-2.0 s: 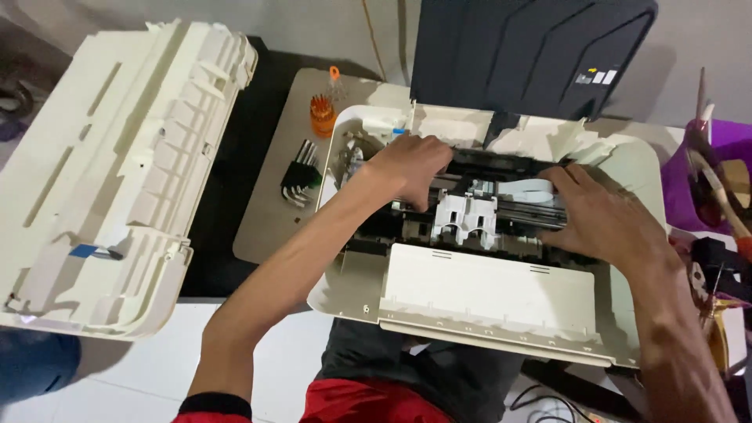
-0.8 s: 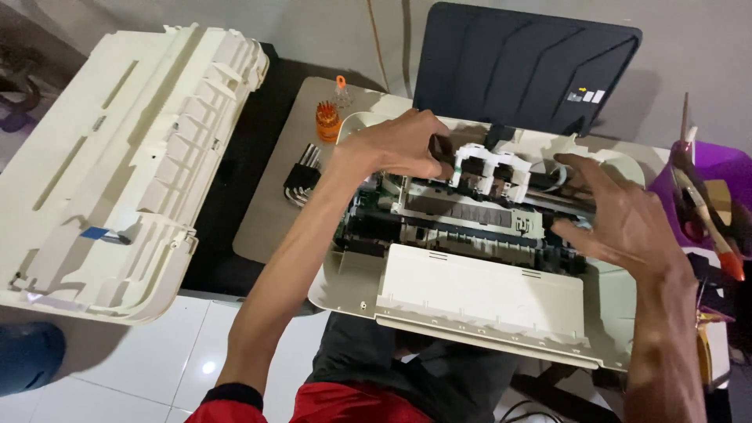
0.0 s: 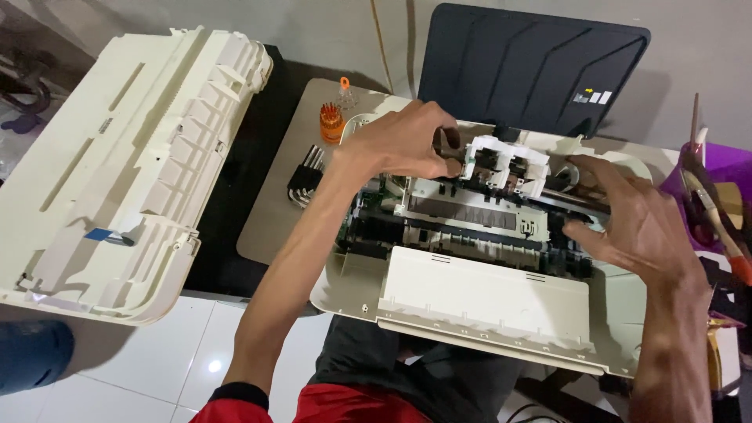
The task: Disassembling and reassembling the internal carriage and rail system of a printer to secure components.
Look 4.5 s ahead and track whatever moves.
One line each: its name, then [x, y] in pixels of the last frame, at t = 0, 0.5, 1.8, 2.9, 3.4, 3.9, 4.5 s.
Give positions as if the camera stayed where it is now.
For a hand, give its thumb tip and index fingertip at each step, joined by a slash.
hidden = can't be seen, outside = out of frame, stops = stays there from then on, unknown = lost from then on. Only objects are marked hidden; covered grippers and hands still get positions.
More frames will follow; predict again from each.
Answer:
printer carriage and metal rail assembly: [503, 170] [491, 190] [590, 188] [538, 115] [572, 120] [561, 128] [534, 186]
left hand: [455, 172]/[434, 165] [442, 182]/[444, 175] [402, 51]/[442, 79] [485, 111]/[503, 98] [508, 105]/[519, 94] [506, 145]/[491, 133] [484, 144]/[509, 147]
right hand: [570, 225]/[582, 156] [567, 229]/[577, 157] [666, 247]/[716, 163] [583, 185]/[676, 117] [580, 223]/[658, 154] [586, 251]/[603, 194] [570, 276]/[648, 199]

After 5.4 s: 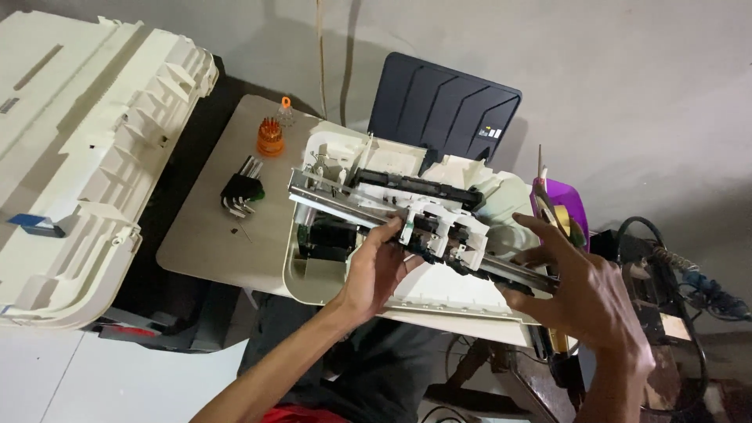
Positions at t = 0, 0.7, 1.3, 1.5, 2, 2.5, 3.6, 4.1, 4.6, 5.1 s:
printer carriage and metal rail assembly: [437, 235] [419, 228] [431, 239] [431, 239] [427, 236] [424, 228] [423, 227] [427, 221] [425, 224] [422, 224]
left hand: [392, 222]/[403, 207] [372, 218]/[382, 208] [390, 224]/[412, 221] [386, 225]/[402, 217] [378, 226]/[390, 214] [384, 214]/[401, 217] [389, 204]/[404, 207] [398, 184]/[411, 206] [398, 190]/[411, 203] [392, 193]/[404, 194]
right hand: [500, 296]/[523, 214] [456, 283]/[467, 264] [392, 294]/[429, 259] [387, 302]/[424, 260] [383, 304]/[419, 260] [390, 291]/[428, 239] [390, 283]/[424, 237] [400, 285]/[426, 241] [401, 288]/[431, 242] [403, 286]/[416, 263]

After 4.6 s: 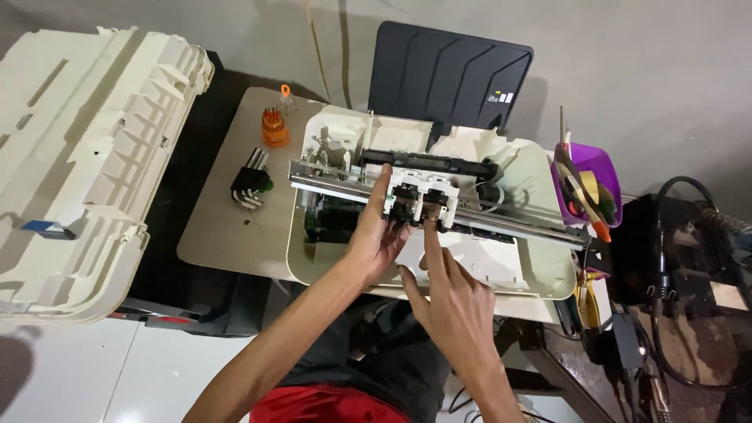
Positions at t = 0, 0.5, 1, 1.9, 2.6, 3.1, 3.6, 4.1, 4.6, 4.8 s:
printer carriage and metal rail assembly: [423, 202] [422, 202] [424, 205] [427, 209] [427, 208] [427, 209] [432, 210] [441, 205] [499, 196] [520, 189]
left hand: [391, 169]/[411, 181] [386, 173]/[404, 173] [393, 180]/[398, 175] [393, 176]/[415, 185] [394, 177]/[416, 183] [395, 179]/[412, 188] [395, 178]/[418, 184] [397, 191]/[403, 192] [441, 188]/[456, 181] [458, 191]/[466, 190]
right hand: [401, 269]/[427, 221] [401, 268]/[413, 243] [442, 247]/[449, 256] [455, 246]/[466, 254] [456, 247]/[467, 252] [457, 247]/[466, 254] [459, 248]/[469, 253] [469, 245]/[472, 248] [528, 237]/[523, 206] [542, 191]/[515, 181]

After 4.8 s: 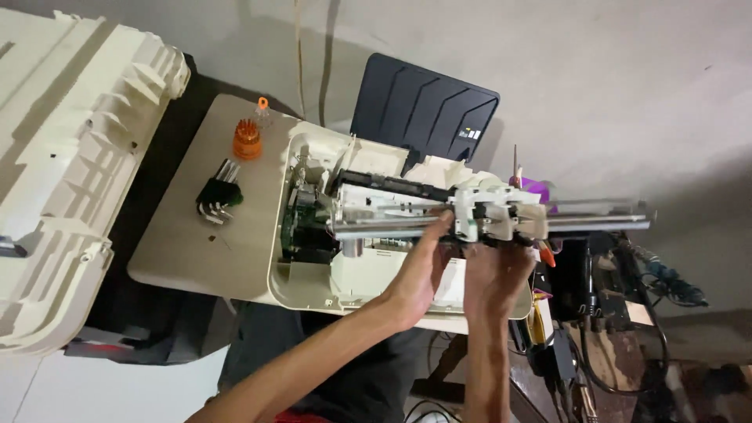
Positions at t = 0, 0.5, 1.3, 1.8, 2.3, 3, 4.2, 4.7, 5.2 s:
printer carriage and metal rail assembly: [496, 221] [509, 174] [454, 187] [437, 194] [428, 188] [422, 187] stops
left hand: [444, 220]/[442, 217] [522, 379]/[525, 314] [436, 119]/[442, 135] [415, 137]/[409, 152] [391, 133]/[407, 143] [377, 141]/[396, 155] [374, 138]/[388, 157] [374, 138]/[385, 150] [381, 137]/[384, 145]
right hand: [515, 224]/[492, 213] [561, 158]/[533, 163] [461, 143]/[450, 150] [434, 147]/[435, 159] [450, 243]/[472, 216] [461, 228]/[474, 217] stops

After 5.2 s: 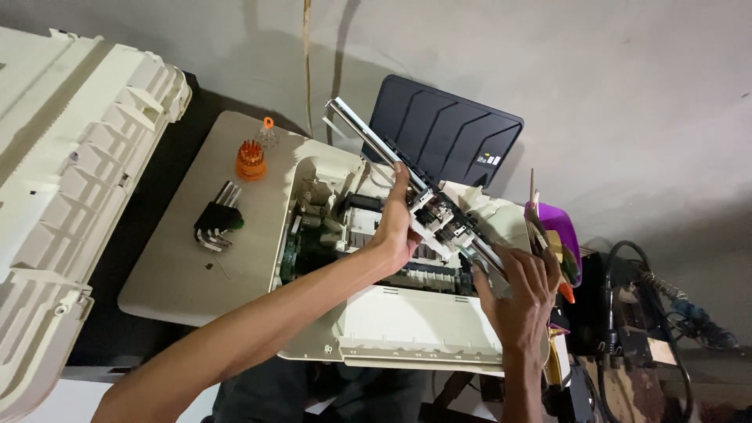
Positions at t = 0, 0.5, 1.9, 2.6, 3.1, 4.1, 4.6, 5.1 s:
left hand: [396, 166]/[399, 170] [398, 163]/[410, 181] [391, 160]/[416, 183] [392, 156]/[392, 168] [401, 145]/[398, 159] [400, 155]/[428, 168] [405, 156]/[426, 178] [402, 157]/[404, 182]
right hand: [474, 266]/[492, 249] [482, 257]/[502, 244] [480, 258]/[500, 243] [459, 256]/[494, 229] [478, 220]/[473, 211] [556, 205]/[553, 194] [547, 246]/[555, 247] [578, 231]/[571, 235]

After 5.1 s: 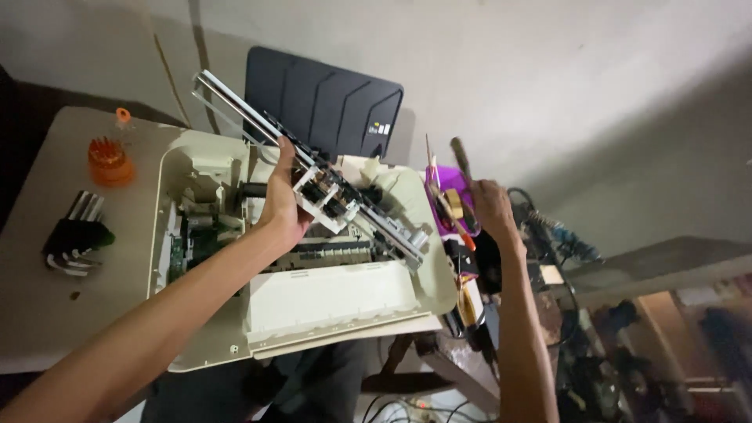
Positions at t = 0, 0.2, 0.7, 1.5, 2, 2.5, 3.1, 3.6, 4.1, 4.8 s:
wooden-handled brush: [466, 174] [472, 164] [453, 189] [438, 177] [432, 189] [436, 175] [467, 190] [456, 205] hidden hidden
left hand: [280, 134]/[297, 162] [279, 144]/[304, 159] [278, 142]/[284, 157] [276, 140]/[296, 141] [281, 139]/[296, 144] [277, 129]/[289, 145] [284, 142]/[295, 138] [288, 139]/[299, 134] [291, 140]/[301, 137] [298, 138]/[316, 134]
right hand: [470, 185]/[466, 189] [485, 180]/[468, 179] [478, 185]/[479, 182] [447, 169]/[453, 164] [440, 185]/[449, 177] [449, 183]/[454, 181] [462, 195]/[463, 185] [454, 211]/[456, 203] [452, 194]/[454, 191] [361, 242]/[365, 196]

